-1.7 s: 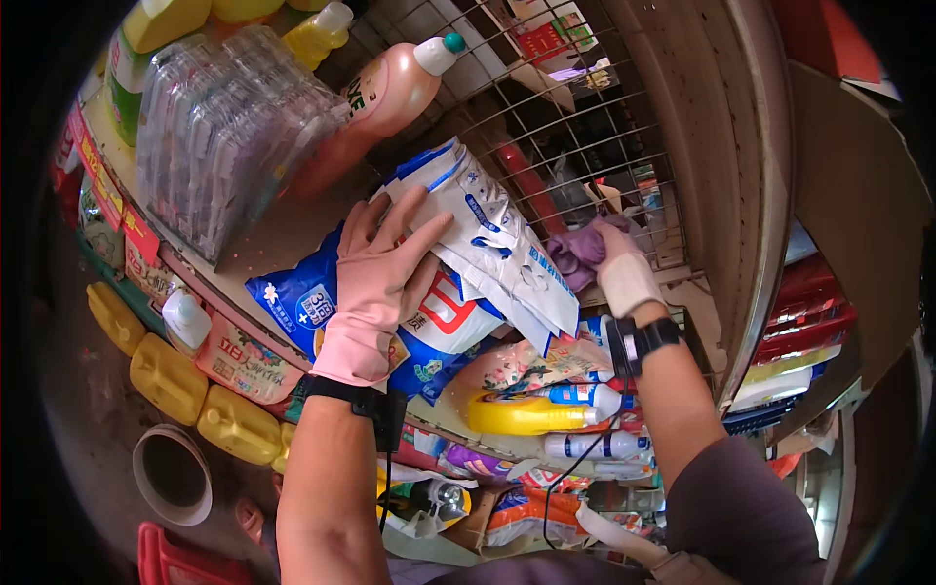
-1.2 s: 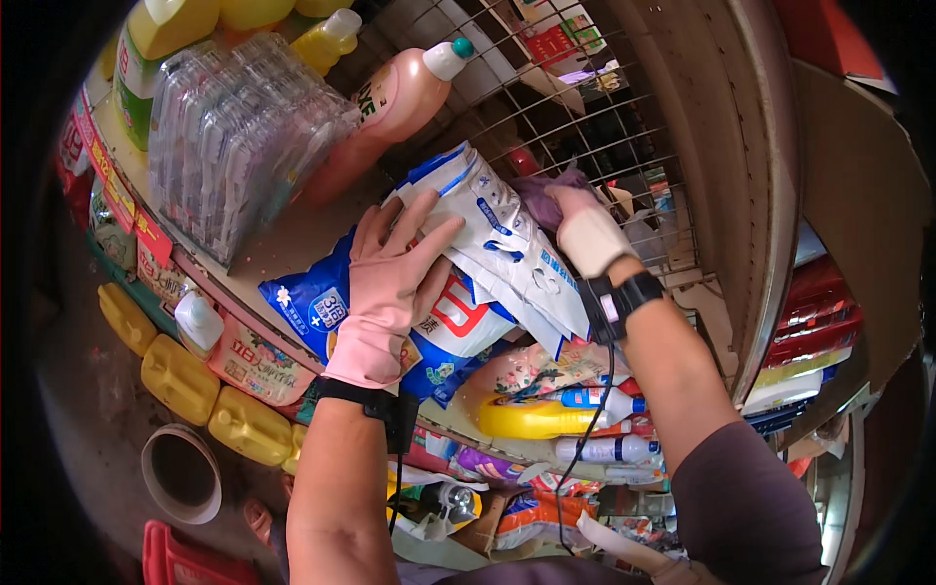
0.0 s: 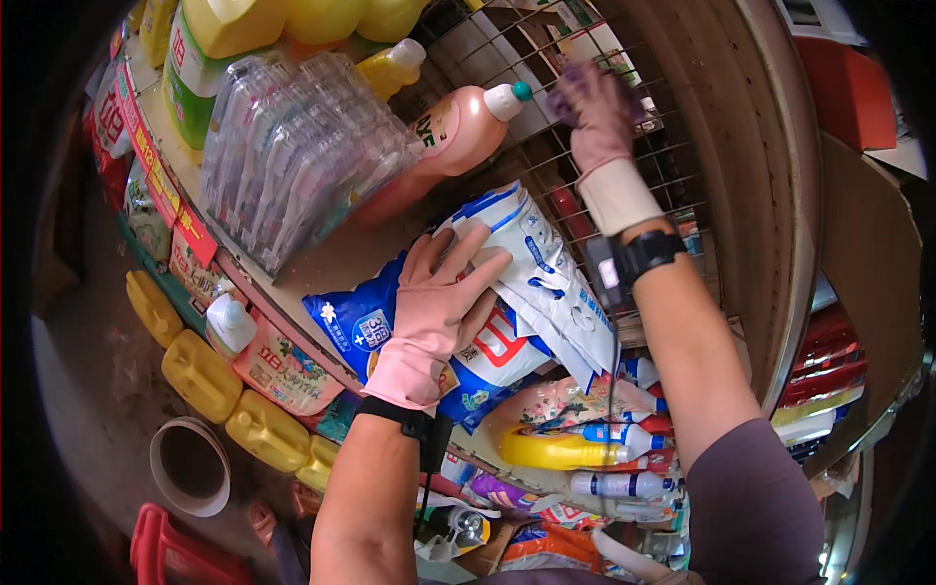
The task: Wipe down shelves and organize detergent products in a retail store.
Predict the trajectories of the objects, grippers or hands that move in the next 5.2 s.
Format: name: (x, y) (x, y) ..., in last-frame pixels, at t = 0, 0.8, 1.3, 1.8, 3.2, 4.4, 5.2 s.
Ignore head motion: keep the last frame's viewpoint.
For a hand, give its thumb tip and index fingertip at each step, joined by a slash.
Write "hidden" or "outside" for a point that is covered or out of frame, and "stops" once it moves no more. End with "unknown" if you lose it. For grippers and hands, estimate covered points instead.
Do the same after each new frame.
purple cleaning cloth: (585, 95) (541, 66) (531, 61) outside (464, 84) (548, 197) (610, 287)
right hand: (575, 118)/(563, 88) (549, 81)/(531, 62) (534, 77)/(518, 53) outside (486, 95)/(465, 84) (562, 235)/(549, 224) (636, 280)/(625, 271)

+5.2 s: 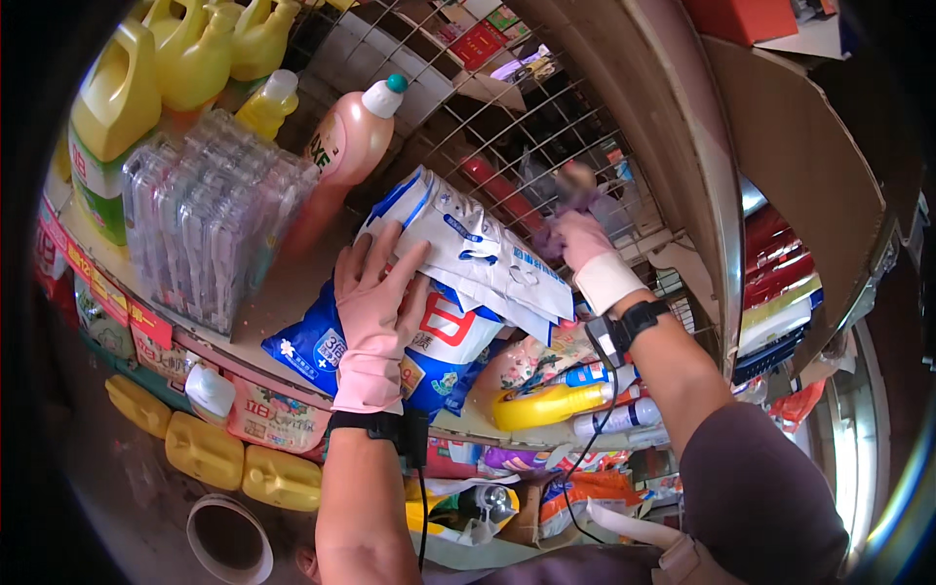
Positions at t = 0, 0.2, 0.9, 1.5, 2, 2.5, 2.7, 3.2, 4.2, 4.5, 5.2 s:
purple cleaning cloth: (553, 234) (600, 220) (660, 213) (575, 260) (572, 256) (511, 396) (522, 405) (277, 459) hidden (124, 503) (413, 252)
blue and white detergent bags: (431, 300) (430, 303) (444, 298) (432, 303) (430, 307) (419, 322) stops
left hand: (419, 281)/(425, 247) (418, 281)/(424, 247) (416, 280)/(422, 245) (410, 281)/(417, 247) (409, 297)/(418, 252) outside outside unknown
right hand: (577, 220)/(563, 215) (598, 242)/(591, 231) (631, 225)/(641, 219) (588, 271)/(588, 253) (592, 288)/(591, 257) (559, 380)/(526, 375) (576, 380)/(519, 378) (310, 451)/(286, 389) unknown

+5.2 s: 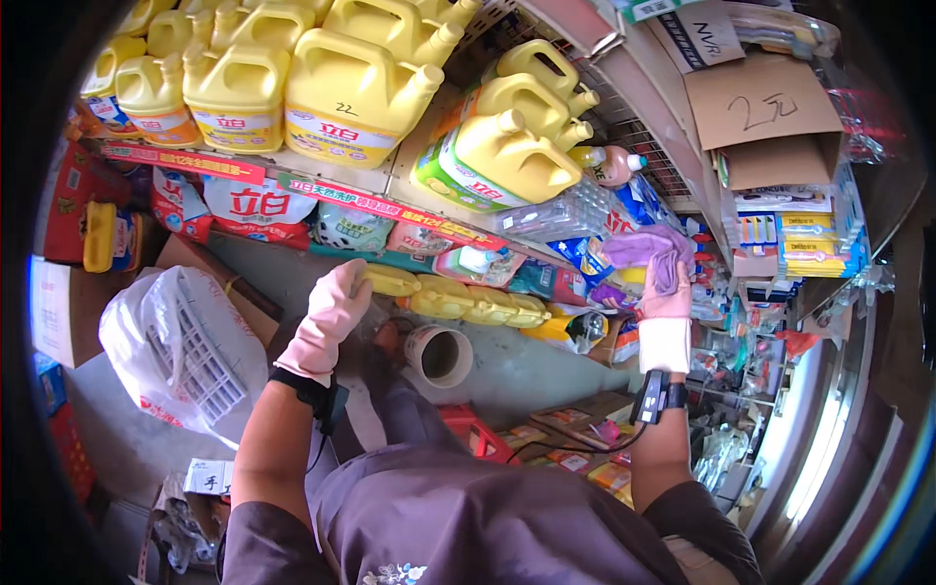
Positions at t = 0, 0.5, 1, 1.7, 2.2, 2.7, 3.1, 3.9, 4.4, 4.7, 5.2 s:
purple cleaning cloth: (651, 252) (660, 184) (657, 119) (626, 53) (627, 69) (545, 12) (444, 123) (402, 192) (536, 3) (566, 6) (577, 1)
left hand: (368, 281)/(363, 264) (397, 185)/(403, 167) (402, 183)/(405, 162) (408, 181)/(408, 162) (416, 182)/(414, 165) (418, 182)/(413, 166) (417, 185)/(404, 147) (413, 211)/(415, 178) outside outside outside
right hand: (681, 262)/(673, 253) (669, 187)/(674, 182) (662, 127)/(675, 119) (633, 61)/(646, 47) (634, 60)/(647, 39) (566, 28)/(572, 2) (453, 127)/(464, 102) (474, 207)/(468, 199) (467, 209)/(459, 199) (469, 212)/(461, 200) (470, 219)/(461, 211)

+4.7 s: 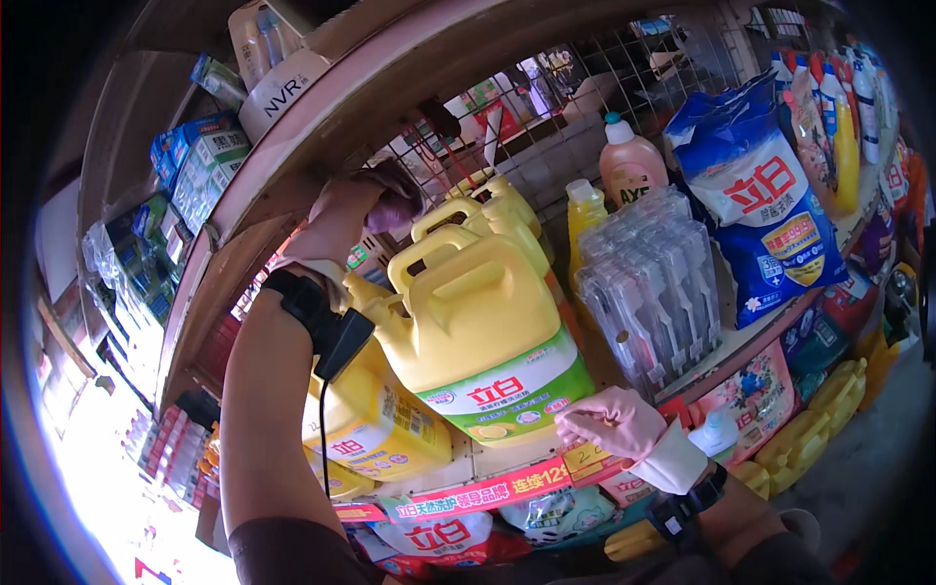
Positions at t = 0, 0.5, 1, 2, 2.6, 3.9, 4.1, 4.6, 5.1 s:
purple cleaning cloth: (390, 195) (392, 182) (404, 194) (353, 252) (306, 269) (323, 248) (334, 280) (292, 265) (356, 242)
left hand: (367, 201)/(377, 186) (360, 191)/(374, 139) (380, 217)/(388, 193) (315, 246)/(329, 227) (285, 262)/(283, 255) (288, 227)/(283, 217) (296, 243)/(299, 230) (267, 290)/(267, 287) (325, 245)/(323, 227)
right hand: (569, 422)/(556, 417) (569, 429)/(560, 429) (570, 429)/(559, 427) (586, 420)/(575, 419) (584, 417)/(574, 421) (582, 412)/(574, 417) stops

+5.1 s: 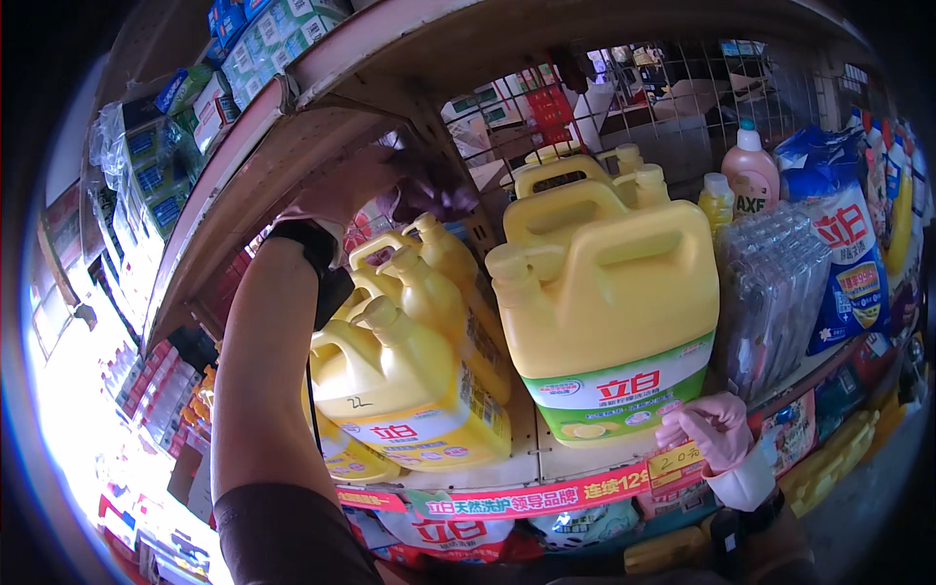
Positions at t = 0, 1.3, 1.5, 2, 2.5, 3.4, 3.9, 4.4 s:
purple cleaning cloth: (424, 184) (620, 471) (680, 462) (620, 459) (621, 455) (639, 414) (623, 442) (573, 484)
left hand: (388, 179)/(386, 159) (600, 492)/(583, 444) (648, 508)/(664, 444) (602, 484)/(591, 448) (602, 478)/(595, 439) (464, 568)/(448, 559) (488, 523)/(467, 508) (610, 528)/(552, 458)
right hand: (682, 416)/(668, 421) (702, 498)/(652, 422) (687, 498)/(673, 412) (627, 476)/(626, 436) (628, 466)/(631, 431) (641, 419)/(646, 395) (630, 449)/(633, 425) (576, 508)/(571, 464)

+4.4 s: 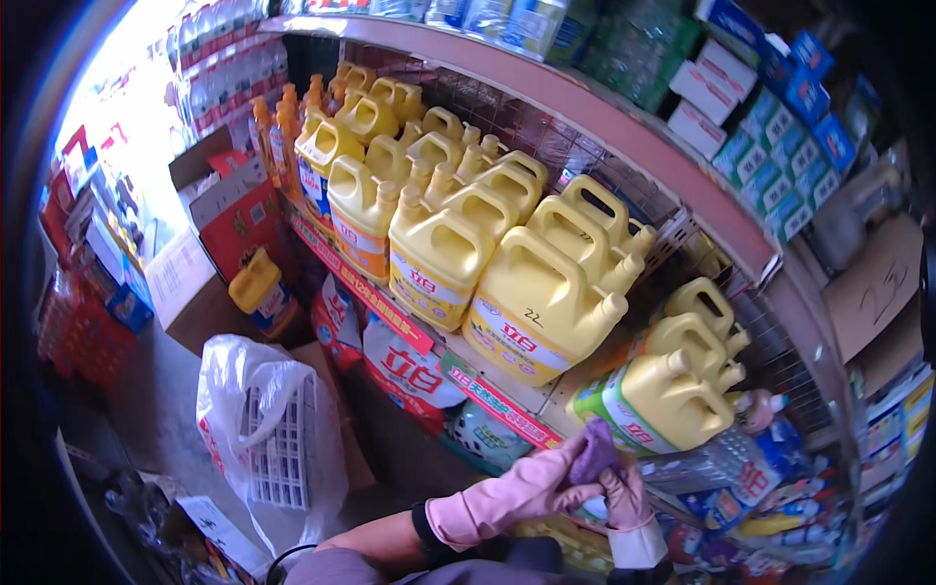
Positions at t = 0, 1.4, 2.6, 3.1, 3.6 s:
purple cleaning cloth: (594, 453) (463, 95) (548, 86) (522, 76) (493, 102)
left hand: (593, 487)/(593, 432) (496, 108)/(480, 104) (575, 93)/(567, 83) (544, 84)/(533, 84) (535, 109)/(537, 114)
right hand: (599, 470)/(589, 439) (619, 170)/(612, 102) (666, 231)/(700, 128) (669, 223)/(706, 128) (652, 201)/(707, 125)

